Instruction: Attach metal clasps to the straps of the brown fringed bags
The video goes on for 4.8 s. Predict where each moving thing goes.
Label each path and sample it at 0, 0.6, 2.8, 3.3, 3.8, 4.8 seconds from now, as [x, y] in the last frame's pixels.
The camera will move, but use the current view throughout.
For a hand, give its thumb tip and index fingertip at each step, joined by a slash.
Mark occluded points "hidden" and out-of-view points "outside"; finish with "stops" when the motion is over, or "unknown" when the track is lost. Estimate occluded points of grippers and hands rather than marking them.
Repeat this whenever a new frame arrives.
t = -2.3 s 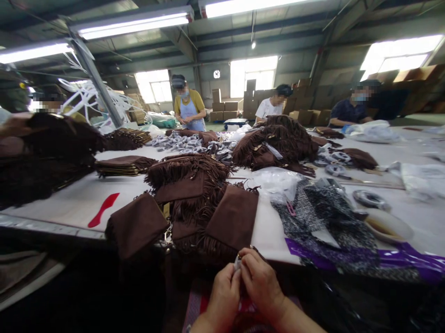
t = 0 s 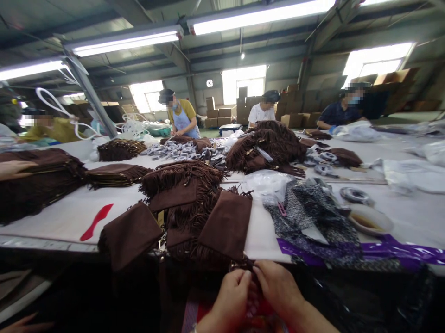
brown fringed bag: [227, 225] [226, 223] hidden [220, 218] [225, 226] [221, 219]
small clear plastic sleeve: hidden hidden hidden [256, 263] [248, 278] [249, 291]
left hand: [253, 271]/[257, 285] [244, 256]/[247, 264] unknown
right hand: [259, 266]/[257, 273] [246, 271]/[247, 290] [278, 195]/[274, 197] [258, 260]/[261, 262] unknown

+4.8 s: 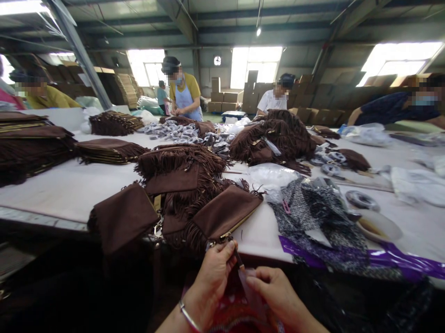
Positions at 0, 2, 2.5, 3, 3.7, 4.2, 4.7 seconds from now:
brown fringed bag: [226, 212] hidden [227, 230] [227, 234] stops
small clear plastic sleeve: [250, 290] hidden [219, 301] [215, 295] [223, 293] [222, 292] [218, 298]

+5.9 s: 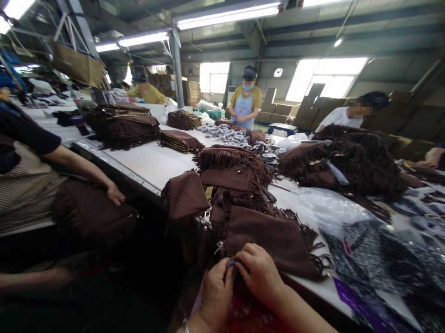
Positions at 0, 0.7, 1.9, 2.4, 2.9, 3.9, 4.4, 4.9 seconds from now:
brown fringed bag: [268, 240] [265, 239] [269, 244] [270, 244] [270, 246] hidden hidden [277, 233]
small clear plastic sleeve: [232, 265] [233, 269] [232, 275] [232, 277] hidden hidden hidden [248, 255]
left hand: [233, 266]/[238, 262] [233, 267]/[238, 267] [234, 278]/[241, 279] [240, 280]/[241, 284] [239, 275]/[234, 293] unknown
right hand: [238, 261]/[237, 264] [244, 256]/[239, 257] [237, 273]/[238, 278] [239, 275]/[241, 280] [240, 284]/[240, 287] unknown

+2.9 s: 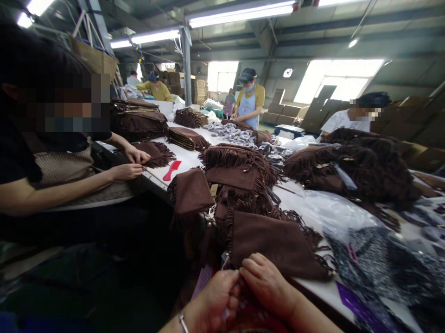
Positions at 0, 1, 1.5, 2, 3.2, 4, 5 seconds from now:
brown fringed bag: [274, 244] hidden hidden [281, 232] [275, 235] [275, 234] [273, 237]
small clear plastic sleeve: hidden hidden hidden [251, 252] [242, 262] [246, 264] [248, 274]

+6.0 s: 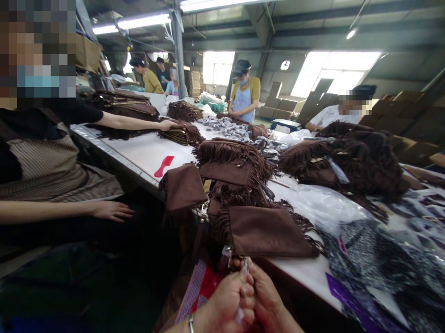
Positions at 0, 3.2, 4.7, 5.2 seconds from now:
brown fringed bag: [184, 188] hidden [184, 185] [184, 176]

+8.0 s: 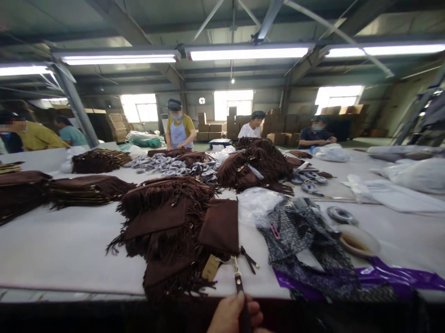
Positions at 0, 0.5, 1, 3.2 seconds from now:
left hand: [245, 288]/[249, 302] [242, 303]/[245, 303] [245, 310]/[246, 305] [235, 294]/[233, 290]

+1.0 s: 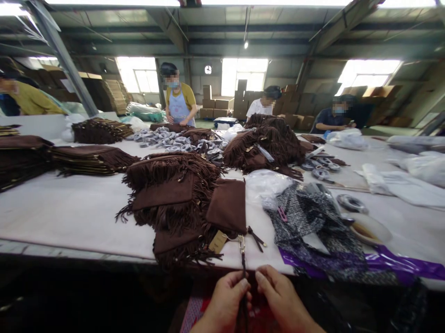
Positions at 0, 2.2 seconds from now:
left hand: [253, 282]/[252, 277] [242, 267]/[239, 263]
right hand: [254, 275]/[252, 284] [295, 215]/[294, 216]

